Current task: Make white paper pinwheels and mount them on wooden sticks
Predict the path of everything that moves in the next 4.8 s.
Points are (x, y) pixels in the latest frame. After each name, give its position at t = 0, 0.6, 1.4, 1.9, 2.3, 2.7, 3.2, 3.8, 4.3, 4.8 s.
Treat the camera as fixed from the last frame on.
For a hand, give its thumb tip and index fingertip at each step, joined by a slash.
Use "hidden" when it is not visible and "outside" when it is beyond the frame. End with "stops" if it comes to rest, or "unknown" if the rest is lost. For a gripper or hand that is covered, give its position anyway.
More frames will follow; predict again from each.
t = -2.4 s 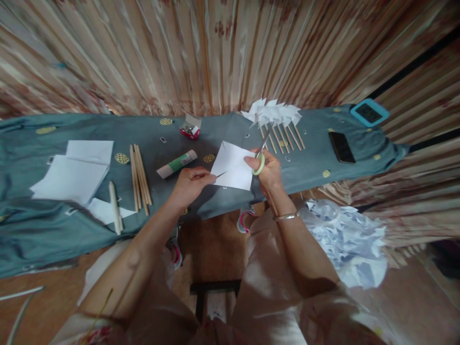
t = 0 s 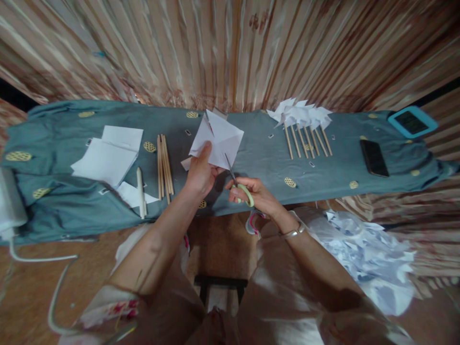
white paper square with diagonal slits: (216, 140) (216, 140) (219, 142) (219, 143) (220, 145) (220, 145) (220, 144) (211, 139) (222, 148) (239, 170)
scissors with light green handles: (236, 182) (236, 182) (237, 182) (236, 182) (236, 181) (236, 180) (236, 181) (234, 186) (263, 167) (269, 160)
left hand: (213, 135)/(216, 140) (211, 138)/(215, 138) (214, 140)/(218, 137) (216, 139)/(219, 139) (218, 140)/(222, 143) (218, 141)/(223, 143) (218, 141)/(222, 141) (205, 137)/(207, 133) (218, 145)/(217, 143) (241, 161)/(239, 162)
right hand: (229, 191)/(230, 193) (226, 196)/(229, 193) (226, 196)/(230, 191) (226, 195)/(230, 190) (226, 194)/(229, 189) (227, 191)/(229, 189) (226, 193)/(230, 190) (227, 201)/(230, 198) (253, 173)/(252, 174) (251, 173)/(258, 166)

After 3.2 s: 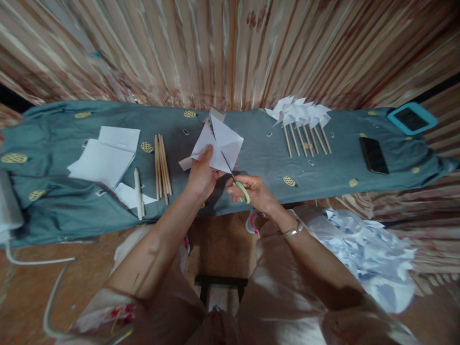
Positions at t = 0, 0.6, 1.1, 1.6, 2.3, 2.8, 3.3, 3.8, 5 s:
white paper square with diagonal slits: (218, 144) (208, 139) (219, 148) (237, 169) (230, 150) (205, 137) (212, 140) stops
scissors with light green handles: (234, 180) (232, 186) (261, 166) (267, 159) (253, 155) (237, 177) (234, 182) stops
left hand: (215, 140)/(219, 140) (203, 136)/(204, 132) (216, 145)/(214, 142) (239, 160)/(237, 162) (232, 153)/(231, 153) (206, 139)/(213, 136) (212, 145)/(217, 138) (214, 146)/(220, 142) (214, 147)/(221, 141)
right hand: (223, 192)/(228, 190) (225, 200)/(229, 198) (251, 172)/(250, 173) (249, 172)/(256, 165) (235, 160)/(242, 161) (230, 187)/(231, 191) (226, 194)/(229, 196) stops

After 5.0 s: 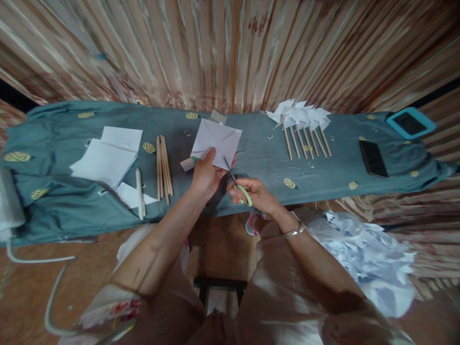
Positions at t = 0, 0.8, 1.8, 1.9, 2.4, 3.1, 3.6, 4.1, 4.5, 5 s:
white paper square with diagonal slits: (216, 144) (216, 143) (222, 148) (222, 148) (222, 148) (209, 142) (235, 170) (237, 175) stops
scissors with light green handles: (236, 183) (235, 182) (237, 180) (237, 180) (238, 180) (251, 183) (268, 172) (266, 165) stops
left hand: (216, 148)/(222, 143) (216, 148)/(221, 142) (220, 152)/(226, 145) (221, 152)/(225, 146) (221, 151)/(225, 146) (209, 145)/(212, 138) (235, 167)/(241, 165) (251, 200)/(256, 206) (238, 191)/(241, 178) (237, 195)/(239, 182)
right hand: (226, 195)/(231, 195) (225, 195)/(230, 194) (226, 192)/(232, 192) (225, 192)/(232, 192) (226, 192)/(232, 192) (243, 196)/(250, 188) (264, 179)/(273, 171) (264, 173)/(270, 165) (265, 172)/(270, 167) (257, 171)/(252, 165)

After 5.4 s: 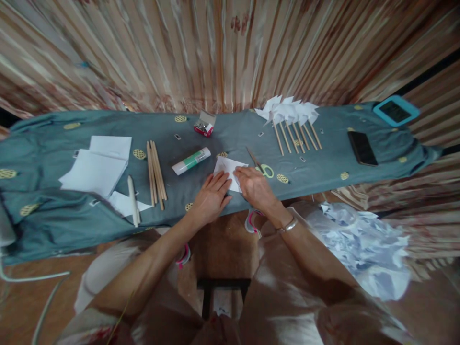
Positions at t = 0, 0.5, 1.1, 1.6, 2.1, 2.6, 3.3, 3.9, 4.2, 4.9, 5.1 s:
green and white glue stick: (193, 160) (193, 160) (193, 160) (195, 159) (194, 160) (220, 159) (231, 156) (244, 157) (252, 156) (250, 161) (248, 161)
white glue stick cap: (178, 169) (178, 169) (178, 169) (178, 169) (179, 169) (202, 172) (205, 174) (195, 169) (191, 167) stops
left hand: (230, 196)/(231, 182) (223, 198)/(224, 183) (219, 200)/(219, 185) (195, 176)/(195, 161) (185, 169)/(184, 164) (213, 172)/(212, 171) (218, 175)/(218, 173) (200, 170)/(201, 158) (226, 187)/(231, 175) (236, 200)/(238, 183) (236, 199)/(238, 182)
right hand: (240, 179)/(232, 173) (241, 176)/(236, 171) (241, 176)/(236, 172) (240, 176)/(236, 171) (240, 175)/(235, 168) (224, 173)/(221, 169) (222, 159)/(224, 162) (241, 150)/(239, 160) (243, 158)/(245, 163) (233, 169)/(240, 170) (232, 169)/(240, 171)

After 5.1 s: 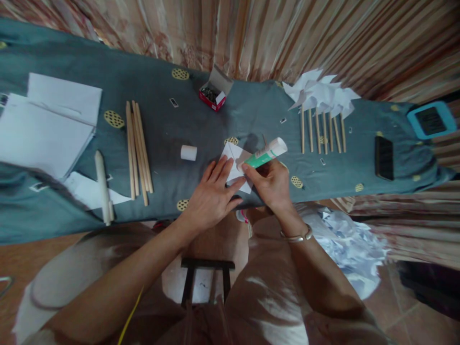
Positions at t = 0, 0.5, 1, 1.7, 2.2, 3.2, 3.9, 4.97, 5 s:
green and white glue stick: (264, 155) (262, 153) (258, 151) (253, 154) (253, 156) (261, 153) (260, 148) (254, 152) (255, 152)
right hand: (243, 164)/(251, 167) (240, 163)/(250, 167) (238, 164)/(246, 164) (234, 167)/(243, 165) (235, 169)/(245, 169) (242, 168)/(249, 168) (240, 163)/(248, 164) (234, 167)/(244, 166) (234, 167)/(244, 166)

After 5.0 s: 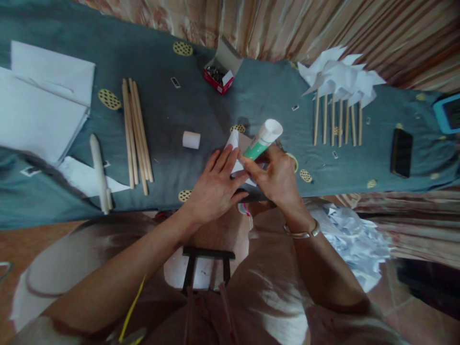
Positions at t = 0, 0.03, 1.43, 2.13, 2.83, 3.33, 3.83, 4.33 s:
green and white glue stick: (262, 141) (262, 141) (265, 136) (332, 134) (267, 145) (263, 145) (259, 146) (250, 149)
white glue stick cap: (191, 140) (191, 140) (191, 140) (196, 142) (216, 153) (218, 153) stops
left hand: (245, 194)/(247, 174) (245, 194)/(248, 174) (244, 193)/(251, 172) (199, 150)/(211, 129) (223, 161)/(222, 145) (226, 161)/(223, 145) stops
right hand: (240, 156)/(250, 156) (240, 157)/(250, 156) (245, 149)/(255, 151) (325, 125)/(305, 132) (260, 143)/(257, 147) (254, 143)/(253, 150) (252, 143)/(249, 151) (243, 145)/(239, 154)

